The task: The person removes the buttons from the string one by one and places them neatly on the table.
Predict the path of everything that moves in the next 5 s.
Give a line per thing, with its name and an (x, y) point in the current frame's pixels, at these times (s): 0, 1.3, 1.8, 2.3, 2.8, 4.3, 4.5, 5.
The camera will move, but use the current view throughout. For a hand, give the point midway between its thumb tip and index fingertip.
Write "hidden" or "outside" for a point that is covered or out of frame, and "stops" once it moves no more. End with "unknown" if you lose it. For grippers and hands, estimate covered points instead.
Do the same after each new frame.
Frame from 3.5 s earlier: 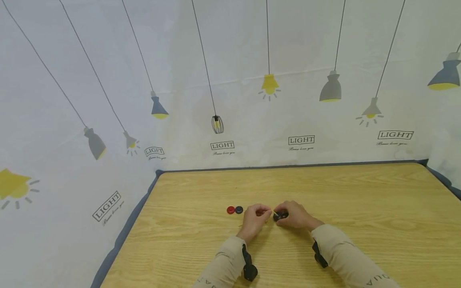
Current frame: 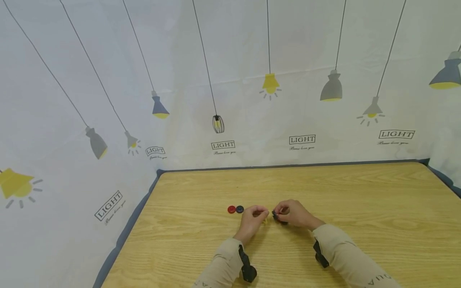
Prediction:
dark blue button: (275, 215) (273, 214) (273, 212) (273, 211) (272, 212) (252, 206) (248, 205) (237, 204)
yellow string: (268, 217) (266, 217) (265, 219) (268, 216) hidden (266, 210) (264, 210) (258, 209)
left hand: (267, 208) (266, 205) (266, 206) (269, 207) (273, 208) (254, 202) (250, 201) (239, 201)

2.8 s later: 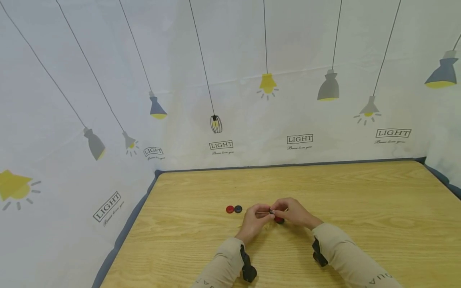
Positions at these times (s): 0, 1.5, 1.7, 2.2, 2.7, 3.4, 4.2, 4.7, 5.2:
dark blue button: (270, 212) (251, 205) (247, 204) (235, 204) (227, 205) (220, 209) stops
yellow string: hidden (264, 209) (262, 209) (256, 209) (254, 209) (255, 215) stops
left hand: (271, 208) (252, 202) (248, 201) (238, 201) (230, 202) (223, 205) stops

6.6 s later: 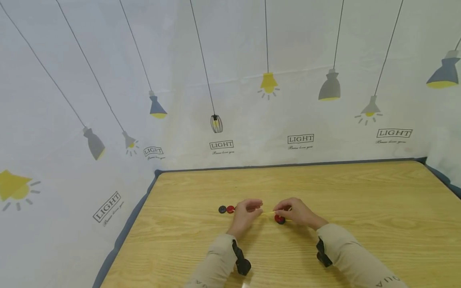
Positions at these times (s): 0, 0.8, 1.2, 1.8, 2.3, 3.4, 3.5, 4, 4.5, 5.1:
yellow string: (265, 214) (271, 213) (272, 211) (271, 212) (269, 230) stops
left hand: (261, 203) (271, 210) stops

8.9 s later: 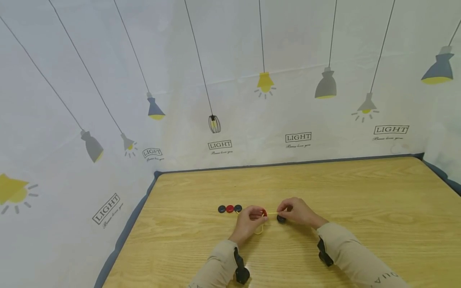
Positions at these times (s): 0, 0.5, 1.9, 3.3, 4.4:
red button: (264, 213) (261, 212) (226, 207) (210, 209) (213, 209)
yellow string: (261, 230) (268, 213) (251, 210) (250, 215) (250, 215)
left hand: (265, 210) (262, 209) (228, 205) (213, 206) (216, 206)

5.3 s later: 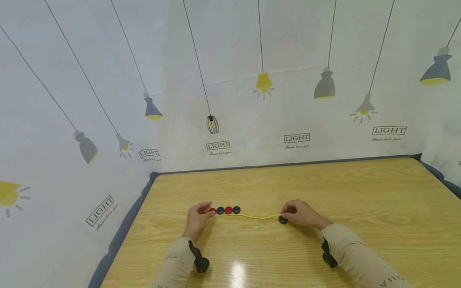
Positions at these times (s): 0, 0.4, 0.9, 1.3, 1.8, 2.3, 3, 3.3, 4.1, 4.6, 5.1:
yellow string: (249, 217) (251, 217) (234, 215) (242, 216) stops
left hand: (215, 204) (238, 204) (264, 207) (274, 209) (275, 213) (274, 212) (273, 211) stops

